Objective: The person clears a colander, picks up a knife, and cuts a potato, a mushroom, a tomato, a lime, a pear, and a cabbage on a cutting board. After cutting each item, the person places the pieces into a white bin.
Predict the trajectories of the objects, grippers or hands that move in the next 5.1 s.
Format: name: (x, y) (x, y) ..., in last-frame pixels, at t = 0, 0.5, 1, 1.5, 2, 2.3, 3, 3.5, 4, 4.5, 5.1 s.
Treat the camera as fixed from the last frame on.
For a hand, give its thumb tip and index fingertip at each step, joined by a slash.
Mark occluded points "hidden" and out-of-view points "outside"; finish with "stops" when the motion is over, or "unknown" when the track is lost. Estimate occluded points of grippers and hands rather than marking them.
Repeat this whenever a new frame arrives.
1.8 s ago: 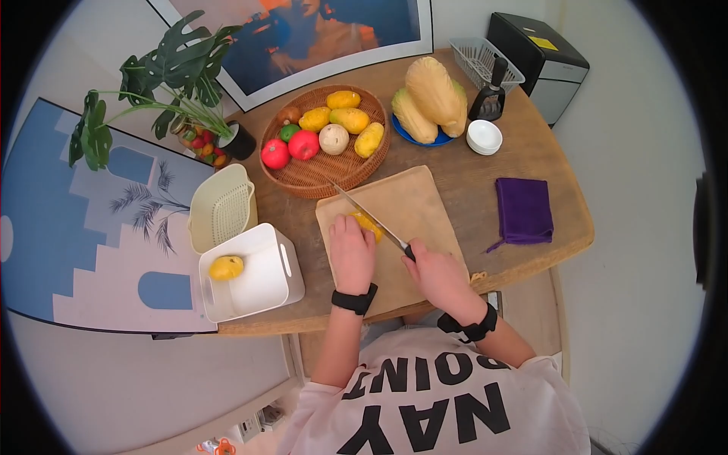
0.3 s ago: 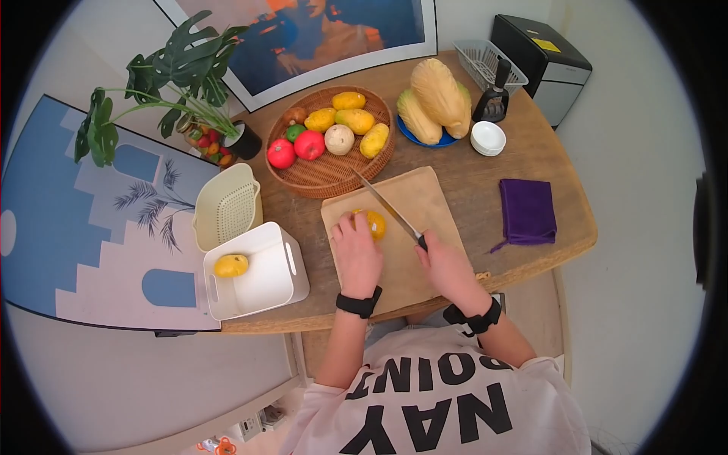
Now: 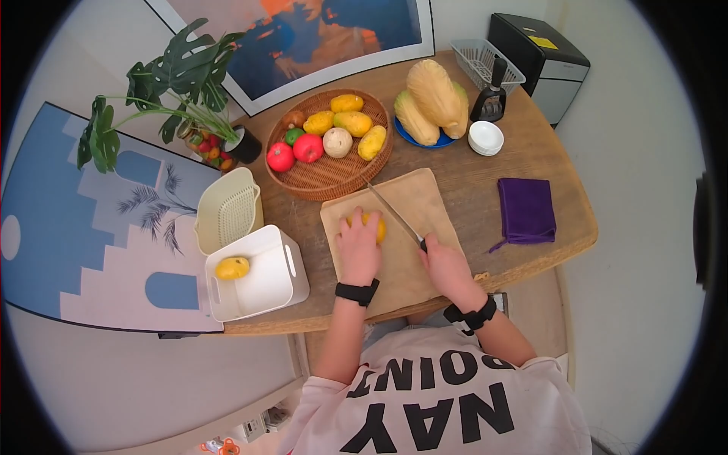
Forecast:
glossy orange-yellow toy vegetable: (369, 226) (238, 269) (278, 267) stops
round cream-colored mushroom: (337, 142) (337, 142) (342, 140) (345, 143) (370, 242) (371, 245) stops
left hand: (372, 245)/(375, 214) (249, 271)/(218, 244) (341, 157)/(330, 126) (355, 155)/(330, 129) (367, 249)/(360, 219) (379, 251)/(369, 230) (382, 259)/(374, 239) stops

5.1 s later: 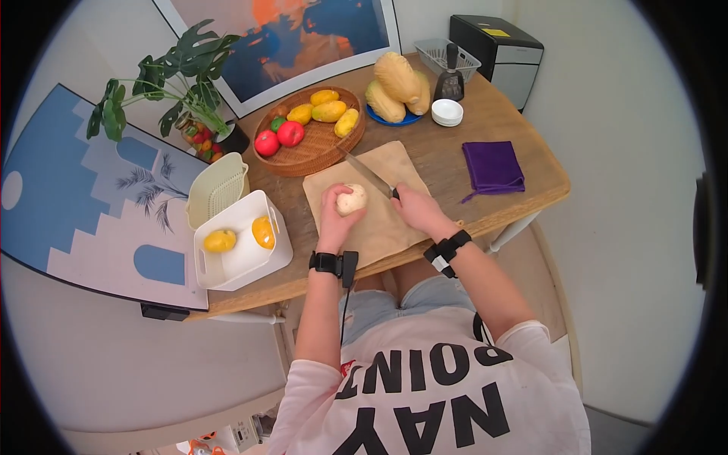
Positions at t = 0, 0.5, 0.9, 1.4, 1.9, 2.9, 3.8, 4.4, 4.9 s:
kitchen knife with black handle: (372, 176) (371, 176) (372, 175) (359, 179) (362, 164) (345, 181) (339, 179) (333, 180) (332, 181)
round cream-colored mushroom: (350, 200) (350, 197) (350, 191) (343, 192) (346, 187) (338, 194) stops
left hand: (364, 213)/(350, 193) (362, 206)/(349, 187) (360, 197)/(351, 178) (351, 196)/(342, 184) (345, 189)/(339, 187) (337, 195)/(332, 195) (336, 202)/(329, 198) (335, 203)/(329, 199) (336, 207)/(329, 204)
right hand: (394, 199)/(403, 197) (393, 201)/(401, 198) (393, 201)/(402, 197) (385, 207)/(390, 199) (382, 202)/(391, 197) (372, 212)/(380, 207) (368, 208)/(375, 201) (363, 211)/(370, 203) (363, 214)/(372, 208)

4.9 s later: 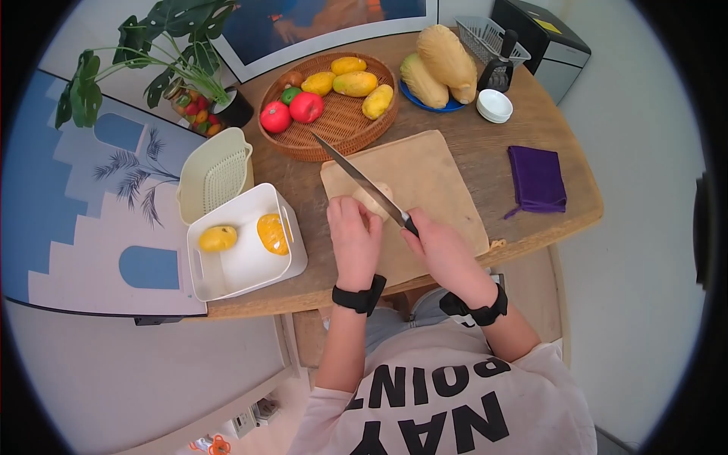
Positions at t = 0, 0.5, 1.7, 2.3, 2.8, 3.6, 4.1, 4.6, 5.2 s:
kitchen knife with black handle: (369, 187) (366, 189) (396, 180) (370, 180) (365, 188) (379, 185) (388, 172) (405, 179) (406, 177)
round cream-colored mushroom: (374, 200) (375, 197) (372, 203) (369, 199) (376, 196) (379, 196) (378, 193) (369, 187) (233, 258)
left hand: (369, 217)/(362, 215) (369, 217)/(363, 214) (371, 212)/(363, 203) (368, 211)/(363, 208) (370, 211)/(367, 209) (372, 208)/(370, 206) (376, 211)/(368, 195) (376, 207)/(364, 164) (247, 260)/(226, 229)
right hand: (406, 234)/(417, 226) (406, 235)/(414, 226) (421, 228)/(429, 220) (408, 232)/(419, 224) (405, 229)/(416, 222) (412, 225)/(422, 218) (417, 219)/(428, 212) (431, 215)/(440, 212) (432, 216)/(441, 212)

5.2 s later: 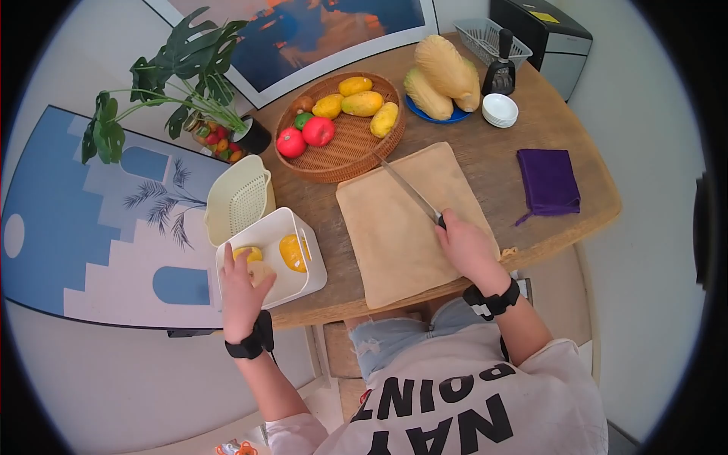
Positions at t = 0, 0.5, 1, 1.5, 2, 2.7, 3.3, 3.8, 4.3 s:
kitchen knife with black handle: (413, 193) (416, 196) (416, 194) (413, 194) (414, 196) (407, 197) (399, 198) (396, 198) (404, 195)
round cream-colored mushroom: (258, 276) (268, 253) stops
yellow oval potato: (384, 119) (386, 116) (374, 108) (395, 217) (403, 214) (402, 206) (396, 206) stops
left hand: (269, 278)/(249, 251) (384, 120)/(366, 113) (378, 120)/(360, 96) (387, 213)/(385, 219) (408, 223)/(399, 201) (403, 214)/(396, 205) (397, 210)/(390, 205) (395, 217)/(390, 209) (392, 204)/(385, 195)
right hand: (439, 229)/(449, 225) (438, 231)/(449, 226) (439, 231)/(448, 229) (440, 231)/(449, 229) (439, 230)/(449, 225) (434, 232)/(444, 225) (427, 233)/(438, 227) (422, 239)/(434, 233) (429, 234)/(440, 230)

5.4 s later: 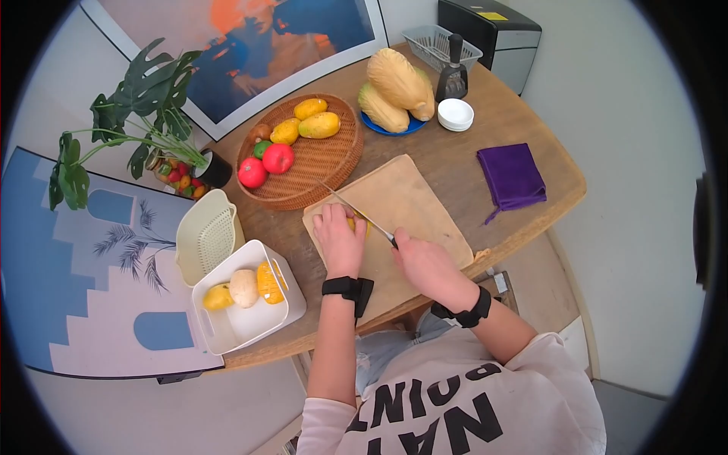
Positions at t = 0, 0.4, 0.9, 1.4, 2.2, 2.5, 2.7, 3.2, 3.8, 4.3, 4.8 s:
kitchen knife with black handle: (363, 217) (366, 210) (360, 219) (362, 223) (354, 221) (343, 210) (353, 223) (350, 227) (350, 238) stops
left hand: (356, 221)/(348, 217) (357, 226)/(350, 222) (355, 221)/(348, 219) (355, 228)/(346, 221) (355, 233)/(344, 225) (355, 236)/(344, 230) (355, 235)/(345, 229) (352, 237)/(342, 229) (350, 241)/(340, 235) (350, 239)/(340, 234) (350, 246)/(340, 238)
right hand: (395, 252)/(404, 247) (397, 248)/(405, 244) (392, 252)/(402, 246) (389, 254)/(400, 249) (388, 255)/(397, 250) (387, 256)/(395, 251) (387, 257)/(396, 251) (386, 260)/(395, 253) stops

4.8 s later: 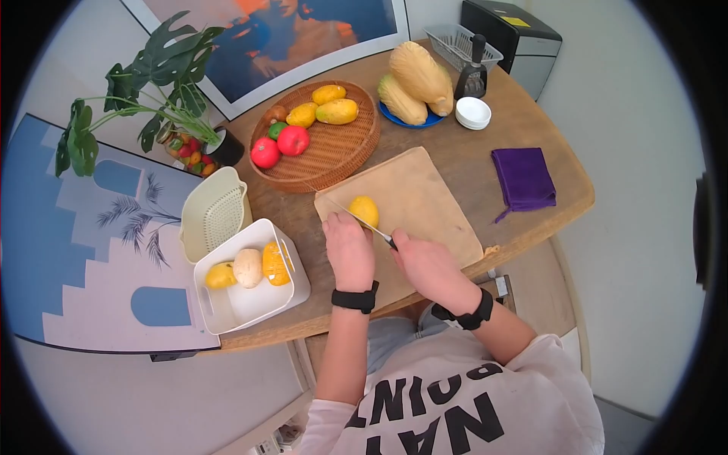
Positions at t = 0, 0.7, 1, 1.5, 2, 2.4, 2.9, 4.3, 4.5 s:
kitchen knife with black handle: (365, 224) (349, 217) (354, 218) (354, 218) (355, 224) (387, 193) (391, 205) (369, 210) (376, 226)
yellow oval potato: (363, 213) (360, 213) (360, 214) (361, 214) (359, 214) (364, 219) (370, 221) stops
left hand: (361, 232)/(352, 223) (356, 233)/(351, 229) (354, 231)/(350, 231) (356, 232)/(351, 233) (357, 232)/(349, 233) (350, 228)/(363, 212) (373, 227)/(367, 212) (375, 238)/(368, 227) (373, 238)/(368, 227)
right hand: (396, 253)/(404, 246) (393, 256)/(401, 249) (395, 252)/(402, 247) (395, 255)/(403, 249) (393, 258)/(401, 250) (416, 235)/(425, 230) (419, 241)/(429, 238) (403, 252)/(412, 246) (402, 255)/(410, 250)

